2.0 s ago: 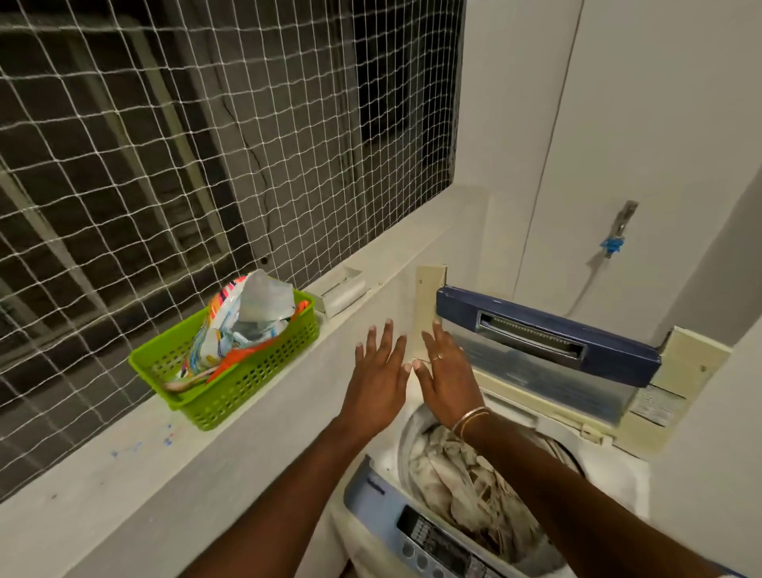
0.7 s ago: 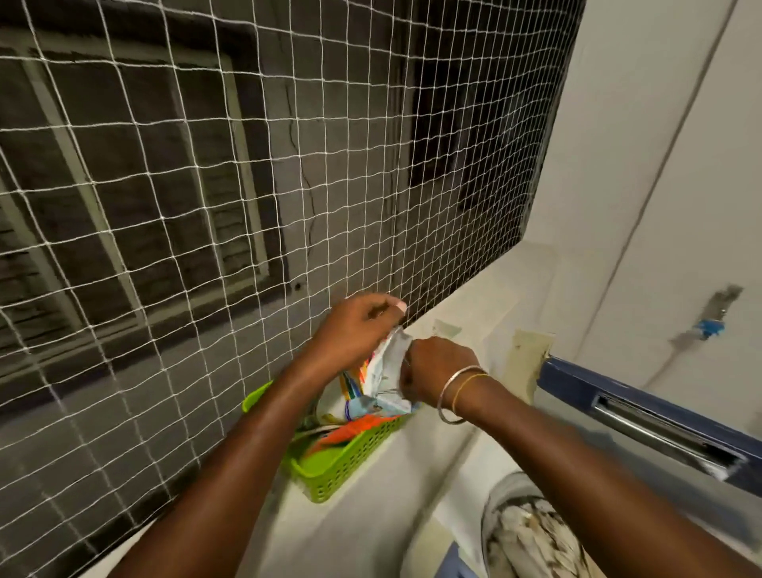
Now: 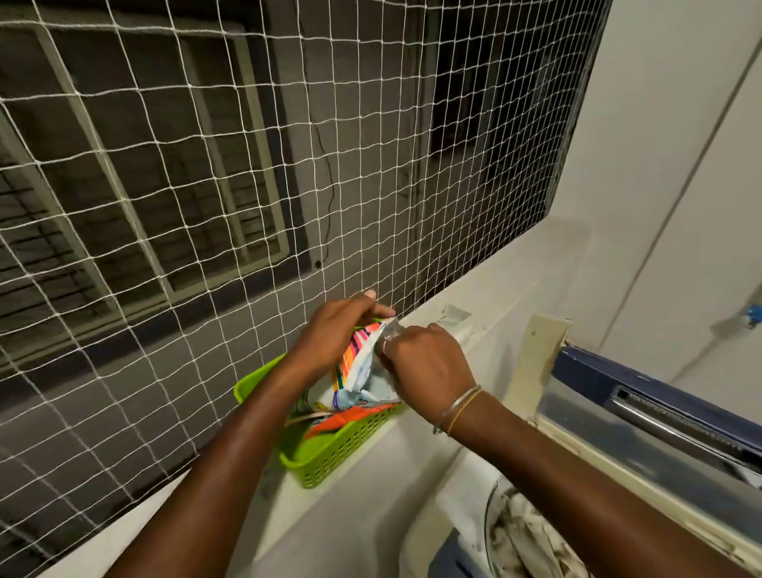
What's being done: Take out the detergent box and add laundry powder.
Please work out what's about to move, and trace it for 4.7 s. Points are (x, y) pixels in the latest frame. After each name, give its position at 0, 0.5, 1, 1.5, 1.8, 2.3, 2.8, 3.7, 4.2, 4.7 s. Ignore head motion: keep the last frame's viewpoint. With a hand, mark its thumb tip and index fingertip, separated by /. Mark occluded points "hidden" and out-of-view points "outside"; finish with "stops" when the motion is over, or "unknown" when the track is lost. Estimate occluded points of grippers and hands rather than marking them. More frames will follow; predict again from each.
small metal spoon: hidden hidden (411, 351) (433, 337) (459, 305) (464, 303) (457, 320) (465, 295) (472, 322) hidden
left hand: (372, 293)/(392, 314) (362, 294)/(386, 315) (377, 274)/(400, 296) (397, 260)/(422, 284) (420, 251)/(433, 277) (438, 266)/(438, 292) (435, 284)/(432, 303) (432, 272)/(440, 302) (392, 277)/(416, 307) (380, 283)/(405, 315)
right hand: (395, 373)/(393, 369) (390, 363)/(382, 373) (431, 340)/(430, 346) (476, 322)/(469, 326) (500, 288)/(492, 294) (494, 291)/(489, 298) (489, 306)/(479, 310) (487, 278)/(481, 283) (500, 300)/(494, 305) (382, 355)/(389, 360)

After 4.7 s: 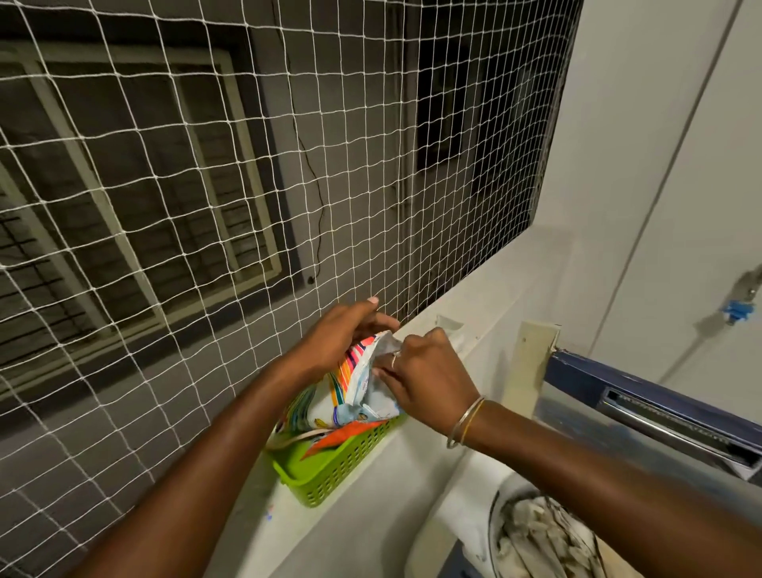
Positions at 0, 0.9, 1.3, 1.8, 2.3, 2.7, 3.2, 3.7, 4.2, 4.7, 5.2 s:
small metal spoon: hidden hidden hidden hidden hidden (386, 368) (395, 361) (411, 356) (457, 315) (448, 314) (451, 327)
left hand: (374, 300)/(399, 329) (372, 301)/(400, 326) (377, 301)/(403, 325) (377, 302)/(405, 326) (379, 303)/(406, 327) (378, 288)/(404, 315) (388, 287)/(414, 312) (404, 281)/(427, 304) (415, 280)/(426, 300) (428, 286)/(427, 307) (420, 288)/(420, 307)
right hand: (379, 370)/(385, 374) (373, 364)/(370, 369) (373, 362)/(370, 370) (377, 354)/(374, 360) (382, 369)/(377, 386) (395, 348)/(391, 369) (419, 343)/(409, 350) (442, 327)/(438, 337) (496, 287)/(487, 294) (472, 298)/(472, 303) (476, 312)/(467, 315)

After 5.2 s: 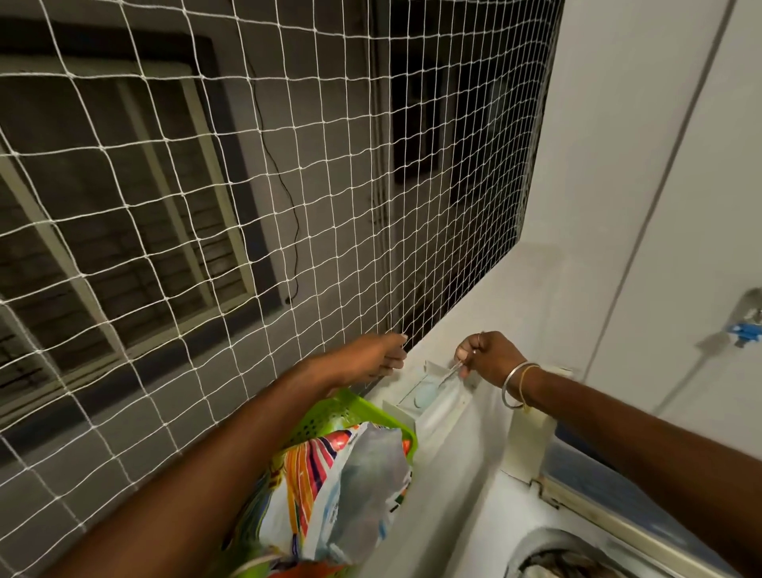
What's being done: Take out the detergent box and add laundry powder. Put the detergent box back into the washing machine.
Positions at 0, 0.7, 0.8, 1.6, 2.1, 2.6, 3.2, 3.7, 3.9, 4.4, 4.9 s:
white plastic detergent box: (429, 397) (429, 397) (429, 397) (429, 397) (429, 397) (431, 397) (435, 397) (437, 400) (456, 394) (581, 480) outside
small metal spoon: (443, 380) (450, 369) (458, 362) (375, 482) hidden hidden hidden hidden hidden hidden hidden
left hand: (404, 338)/(405, 359) (405, 342)/(414, 356) (401, 342)/(417, 361) (390, 388)/(414, 410) (449, 394)/(454, 389) (508, 391)/(475, 361) (454, 412)/(404, 407) (448, 415)/(406, 406) (455, 418)/(424, 396) (524, 467)/(517, 449) outside/(614, 575)
right hand: (472, 359)/(462, 367) (479, 345)/(467, 352) (485, 338)/(475, 346) (394, 457)/(383, 465) (429, 451)/(421, 455) (499, 439)/(487, 447) (450, 372)/(460, 358) (471, 374)/(467, 383) (497, 380)/(490, 385) (629, 495)/(625, 485) outside

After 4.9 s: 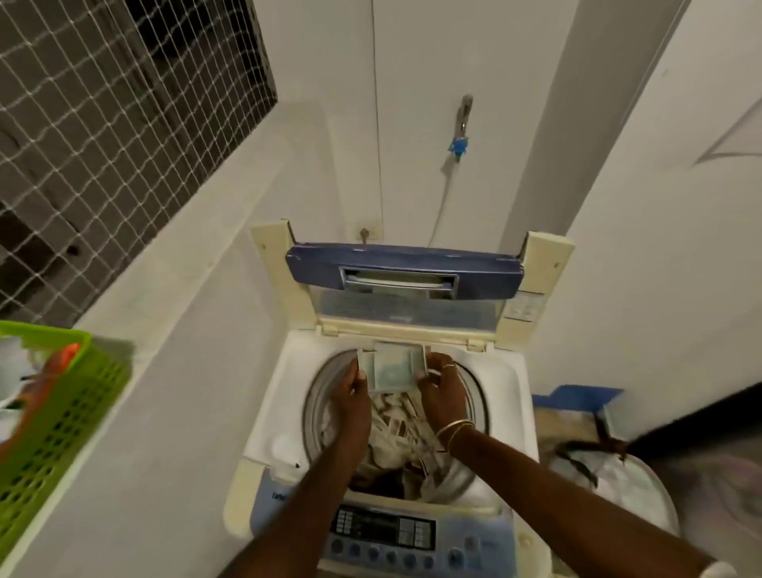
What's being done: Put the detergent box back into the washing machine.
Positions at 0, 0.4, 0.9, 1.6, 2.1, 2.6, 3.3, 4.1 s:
left hand: (362, 375)/(358, 362) (376, 372)/(374, 360) (373, 362)/(376, 356) (373, 360)/(374, 356) (372, 360)/(373, 357) (377, 355)/(377, 353) (373, 350)/(376, 351) (370, 348)/(375, 350)
right hand: (422, 374)/(422, 362) (427, 373)/(425, 362) (420, 361)/(417, 360) (422, 363)/(418, 360) (423, 364)/(420, 360) (423, 359)/(420, 360) (424, 355)/(418, 366) (425, 353)/(418, 368)

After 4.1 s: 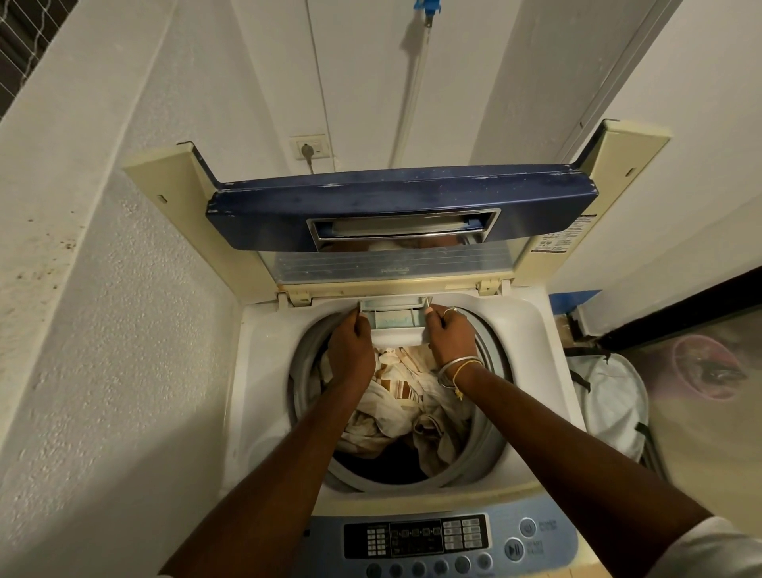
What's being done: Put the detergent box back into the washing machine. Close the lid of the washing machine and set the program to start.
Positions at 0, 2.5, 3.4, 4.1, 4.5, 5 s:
white plastic detergent box: (394, 321) (388, 305) stops
left hand: (360, 314)/(364, 312) (363, 316)/(366, 312) (366, 348)/(367, 335) (356, 361)/(354, 343) (355, 367)/(352, 346) (397, 414)/(387, 380)
right hand: (431, 308)/(425, 328) (414, 304)/(412, 310) (415, 351)/(408, 332) (422, 351)/(425, 329) (429, 349)/(434, 322) (457, 410)/(454, 372)

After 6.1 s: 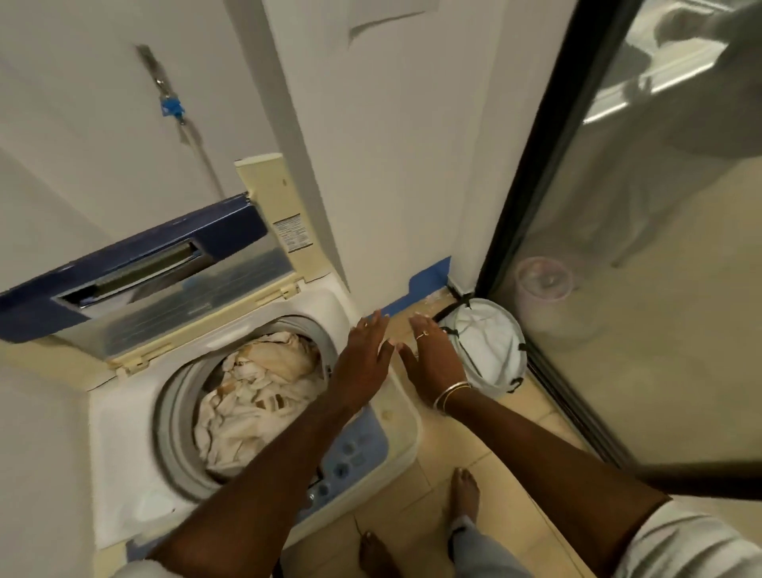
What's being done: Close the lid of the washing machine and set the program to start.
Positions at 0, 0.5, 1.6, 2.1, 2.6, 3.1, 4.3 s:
blue and cream folding washing machine lid: (155, 292) (155, 292) (155, 292) (166, 280) (168, 287) (169, 328) (232, 377)
left hand: (396, 338)/(389, 312) (457, 327)/(450, 306) (199, 407)/(184, 382) (120, 326)/(110, 292) (119, 333)/(117, 314) (118, 383)/(124, 377) (220, 489)/(226, 501)
right hand: (405, 341)/(418, 314) (472, 332)/(481, 312) (221, 382)/(226, 353) (150, 321)/(141, 284) (144, 313)/(160, 297) (127, 371)/(168, 371) (267, 462)/(267, 461)

